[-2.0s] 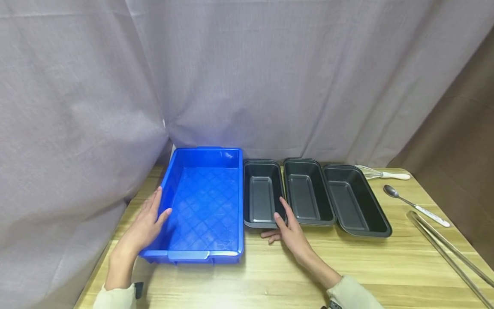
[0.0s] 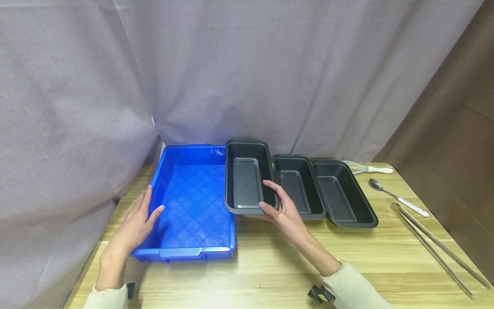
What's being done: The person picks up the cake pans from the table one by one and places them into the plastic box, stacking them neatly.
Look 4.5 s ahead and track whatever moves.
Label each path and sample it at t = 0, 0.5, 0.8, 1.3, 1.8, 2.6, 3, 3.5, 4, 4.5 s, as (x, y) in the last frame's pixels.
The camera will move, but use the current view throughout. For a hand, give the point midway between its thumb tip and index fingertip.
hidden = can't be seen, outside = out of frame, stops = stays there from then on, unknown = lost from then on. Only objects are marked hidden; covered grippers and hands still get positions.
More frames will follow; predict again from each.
dark metal loaf pan: (250, 177) (210, 175) (196, 183) (189, 188) (189, 192) stops
right hand: (269, 192) (233, 187) (217, 192) (208, 196) (209, 201) (208, 200) (240, 190) (315, 220) (331, 208) (321, 206)

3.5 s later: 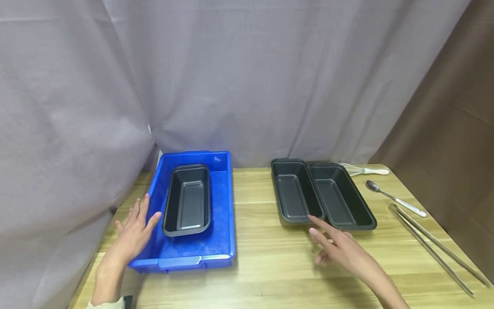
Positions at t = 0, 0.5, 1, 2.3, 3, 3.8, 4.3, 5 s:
dark metal loaf pan: (296, 191) (296, 191) (293, 192) (288, 192) (269, 181) (216, 184) (196, 193) (186, 197)
right hand: (315, 223) (330, 211) (320, 209) (308, 204) (288, 195) (239, 194) (216, 200) (206, 204)

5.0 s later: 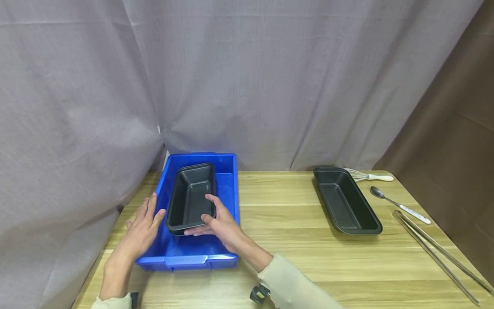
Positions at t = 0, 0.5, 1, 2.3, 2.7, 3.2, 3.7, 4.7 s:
right hand: (212, 205) (211, 204) (211, 206) (231, 196) (301, 195) (368, 204) (376, 215) (363, 217)

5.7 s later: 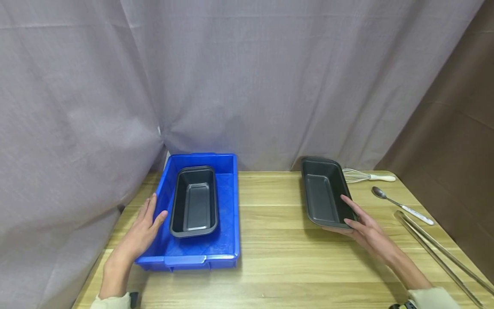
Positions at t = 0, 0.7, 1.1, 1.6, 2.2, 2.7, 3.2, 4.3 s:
dark metal loaf pan: (327, 193) (300, 187) (285, 184) (255, 180) (219, 184) (201, 193) (193, 197) hidden
right hand: (350, 206) (323, 200) (308, 200) (277, 196) (240, 197) (221, 206) (212, 208) unknown

